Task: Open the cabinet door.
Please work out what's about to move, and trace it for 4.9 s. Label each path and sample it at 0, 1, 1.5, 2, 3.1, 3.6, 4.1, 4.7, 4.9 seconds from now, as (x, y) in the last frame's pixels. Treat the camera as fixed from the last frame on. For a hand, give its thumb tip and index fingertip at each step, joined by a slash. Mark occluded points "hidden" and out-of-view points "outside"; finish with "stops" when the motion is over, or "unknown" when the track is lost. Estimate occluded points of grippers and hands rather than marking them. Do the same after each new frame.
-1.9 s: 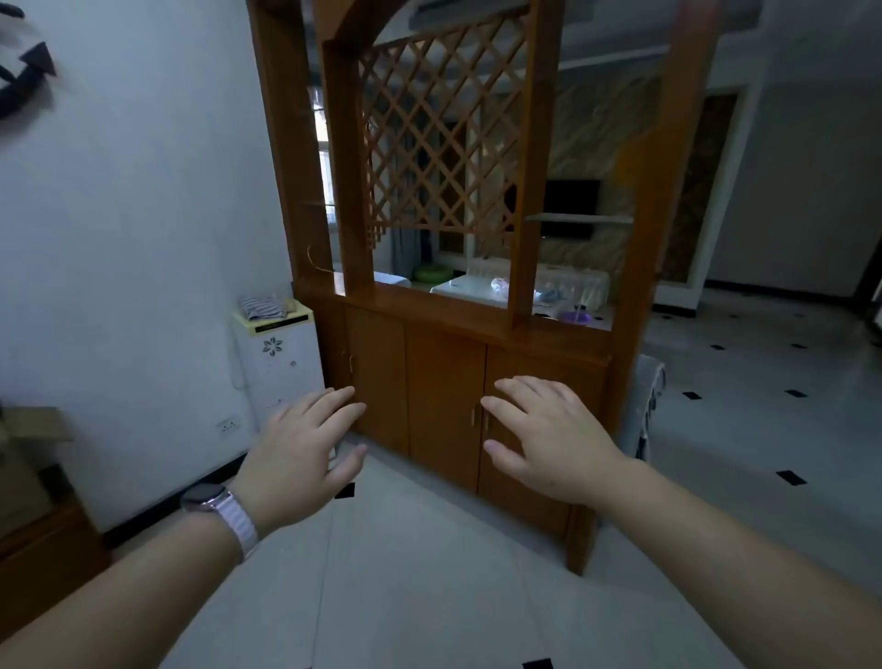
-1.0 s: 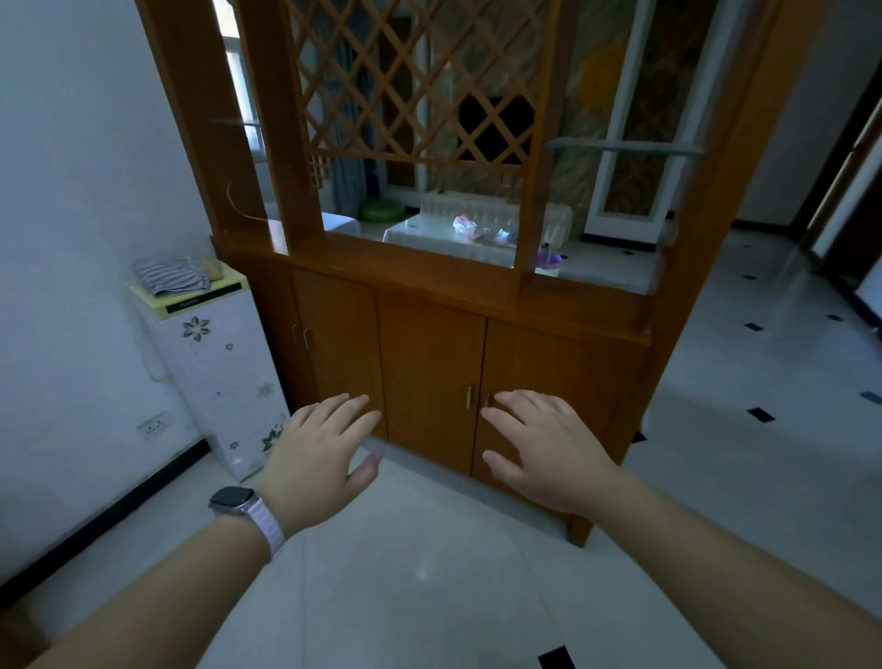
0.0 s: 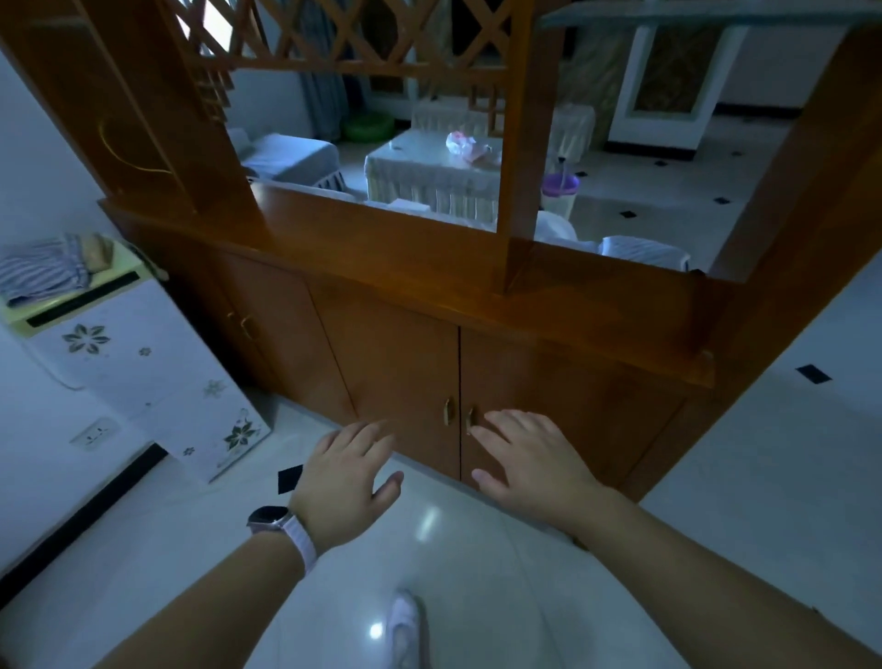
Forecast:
brown wooden cabinet door: (400, 379) (400, 379) (400, 379) (404, 377) (376, 392) (365, 398) (343, 387) (318, 402) (316, 391)
brown wooden cabinet door: (562, 425) (562, 425) (562, 425) (570, 426) (580, 472) (607, 523) (604, 519) (590, 506) (596, 513)
left hand: (397, 477)/(389, 448) (435, 407)/(430, 400) (454, 410)/(448, 403) (452, 408)/(450, 408) (417, 464)/(406, 456) (402, 465)/(387, 464) (370, 453)/(347, 422) (282, 403)/(292, 380) (268, 404)/(283, 402)
right hand: (475, 467)/(472, 422) (458, 405)/(471, 397) (463, 417)/(469, 417) (465, 420)/(464, 423) (456, 495)/(455, 498) (447, 540)/(467, 545) (448, 511)/(477, 511) (460, 501)/(481, 467) (482, 536)/(490, 497)

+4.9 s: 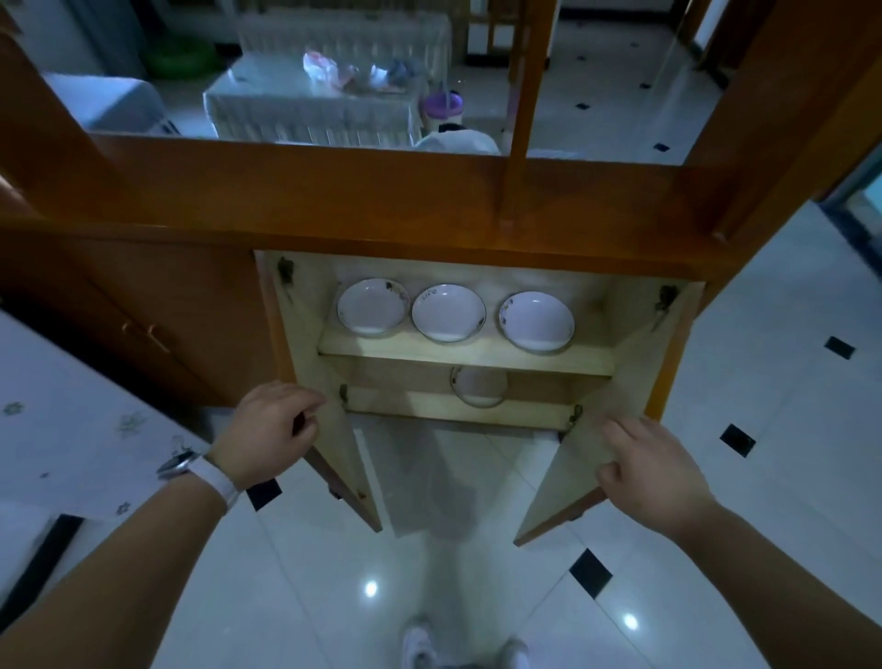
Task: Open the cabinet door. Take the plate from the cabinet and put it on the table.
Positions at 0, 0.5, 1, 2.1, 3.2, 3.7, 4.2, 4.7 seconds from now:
brown wooden cabinet door: (311, 386) (298, 399) (249, 389) stops
brown wooden cabinet door: (616, 411) (652, 425) (679, 440) stops
left hand: (311, 418)/(318, 410) (285, 470)/(277, 442) (316, 465)/(310, 433) (287, 396)/(279, 382) (350, 353)/(344, 349) (357, 341)/(346, 335) (354, 330)/(350, 334) (356, 321)/(352, 325)
right hand: (616, 470)/(600, 430) (673, 486)/(684, 456) (624, 477)/(634, 443) (431, 381)/(440, 368) (395, 342)/(400, 329) (387, 340)/(397, 335) (382, 329)/(386, 326) (384, 333)/(392, 316)

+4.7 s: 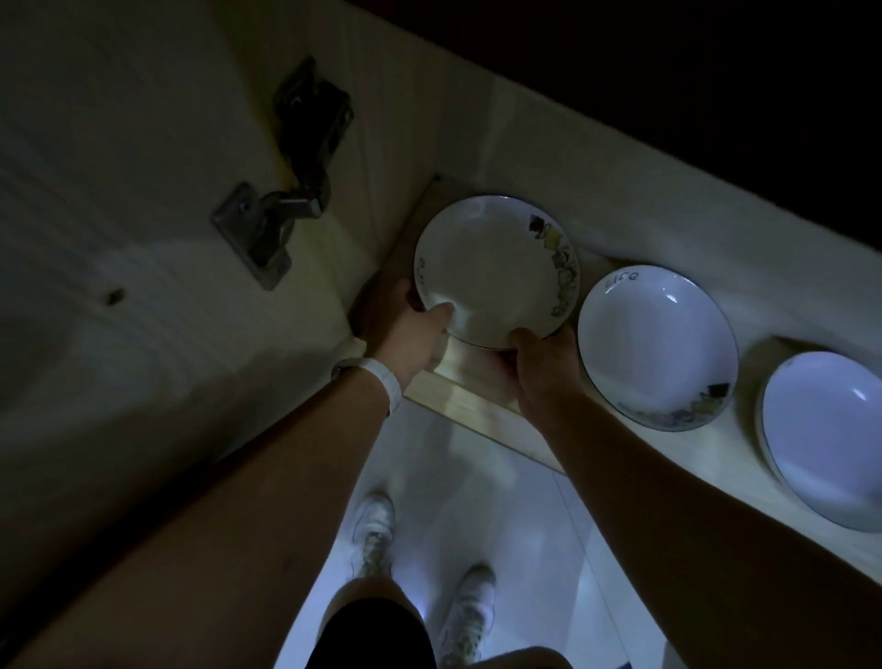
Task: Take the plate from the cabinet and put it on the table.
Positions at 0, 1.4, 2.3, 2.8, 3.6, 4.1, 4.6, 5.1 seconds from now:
white plate with cartoon rim: (496, 272) outside hidden hidden hidden hidden hidden hidden
left hand: (458, 301)/(442, 296) outside/(869, 535) unknown
right hand: (507, 342)/(530, 302) outside unknown

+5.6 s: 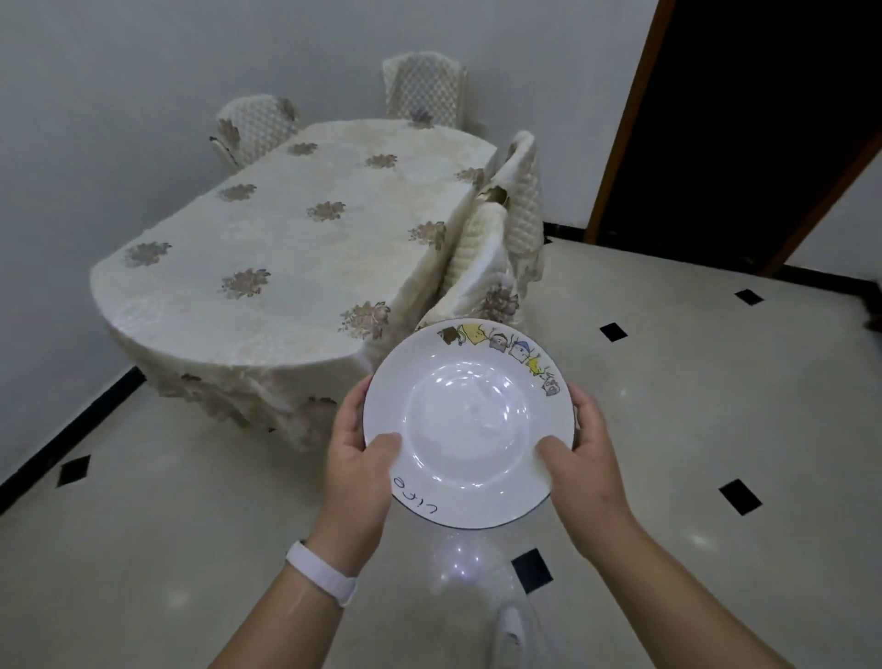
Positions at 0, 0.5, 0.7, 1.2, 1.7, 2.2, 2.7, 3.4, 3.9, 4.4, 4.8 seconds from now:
white plate with cartoon rim: (469, 422) (547, 290) (536, 266) (501, 189) (436, 191) (386, 211) (372, 237) (366, 264) stops
left hand: (394, 439)/(382, 379) (493, 296)/(491, 245) (495, 262)/(485, 223) (461, 188)/(456, 155) (403, 193)/(391, 172) (370, 216)/(348, 196) (366, 241)/(343, 222) (358, 268)/(338, 257) (356, 265)/(343, 266) (383, 226)/(363, 244) (403, 254)/(379, 265)
right hand: (545, 450)/(542, 383) (615, 296)/(614, 248) (594, 267)/(592, 226) (535, 183)/(540, 155) (468, 176)/(461, 152) (415, 190)/(397, 170) (398, 214)/(379, 203) (387, 241)/(373, 232) (387, 232)/(374, 229) (386, 206)/(370, 214) (398, 229)/(379, 239)

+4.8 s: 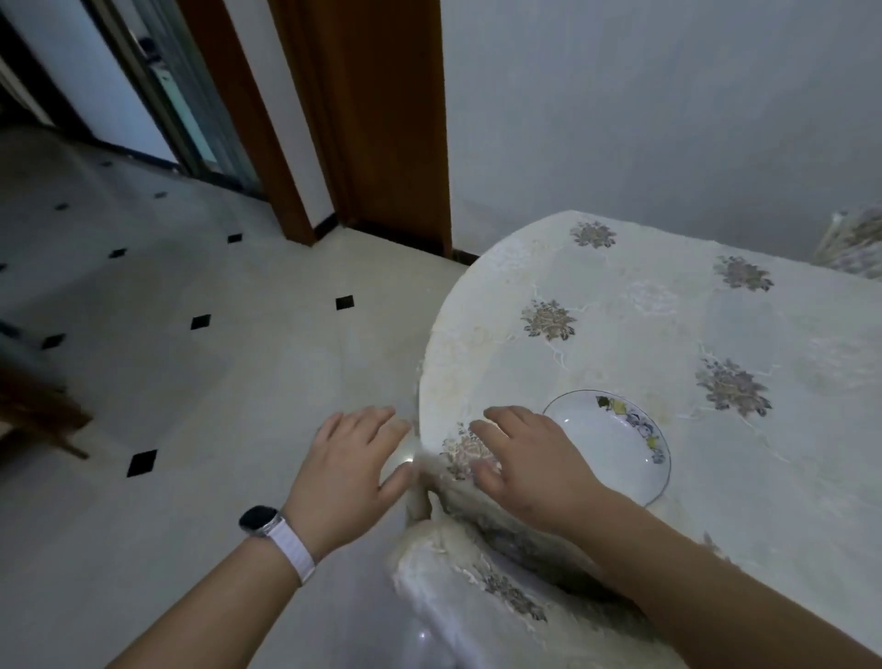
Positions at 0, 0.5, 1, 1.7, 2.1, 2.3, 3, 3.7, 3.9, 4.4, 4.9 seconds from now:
left hand: (405, 469)/(401, 436) (4, 602)/(20, 551) outside outside outside outside outside outside outside outside outside
right hand: (479, 466)/(482, 439) (94, 561)/(128, 511) outside outside outside outside outside outside outside outside outside

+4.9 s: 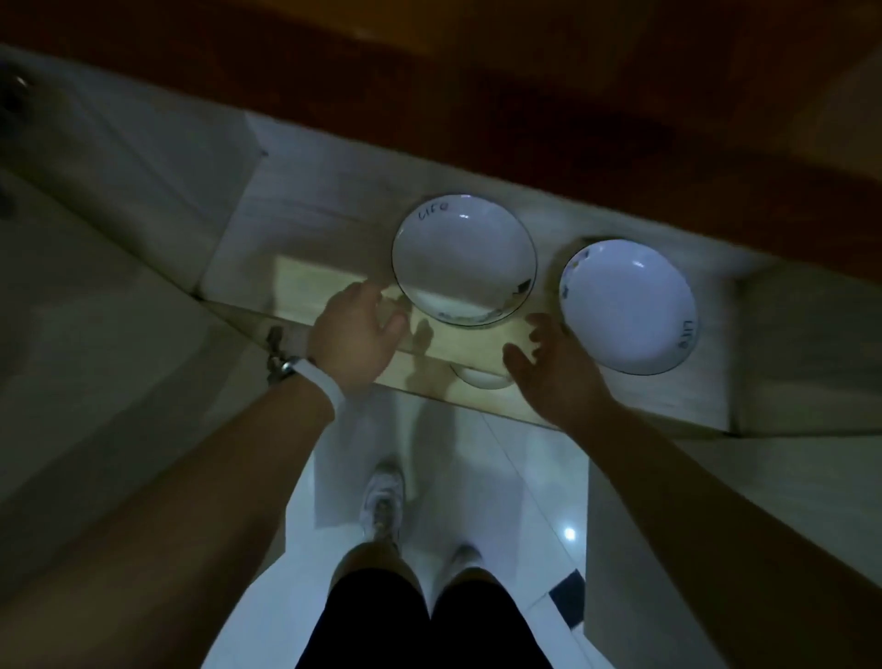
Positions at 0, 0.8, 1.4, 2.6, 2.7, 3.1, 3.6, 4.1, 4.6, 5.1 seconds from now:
white plate with cartoon rim: (464, 259) (462, 271) (476, 370) hidden hidden hidden hidden hidden hidden hidden
left hand: (403, 313)/(388, 294) (405, 275)/(401, 248) (392, 397)/(383, 348) unknown
right hand: (504, 349)/(527, 324) (506, 316)/(508, 295) (551, 423)/(554, 372) unknown

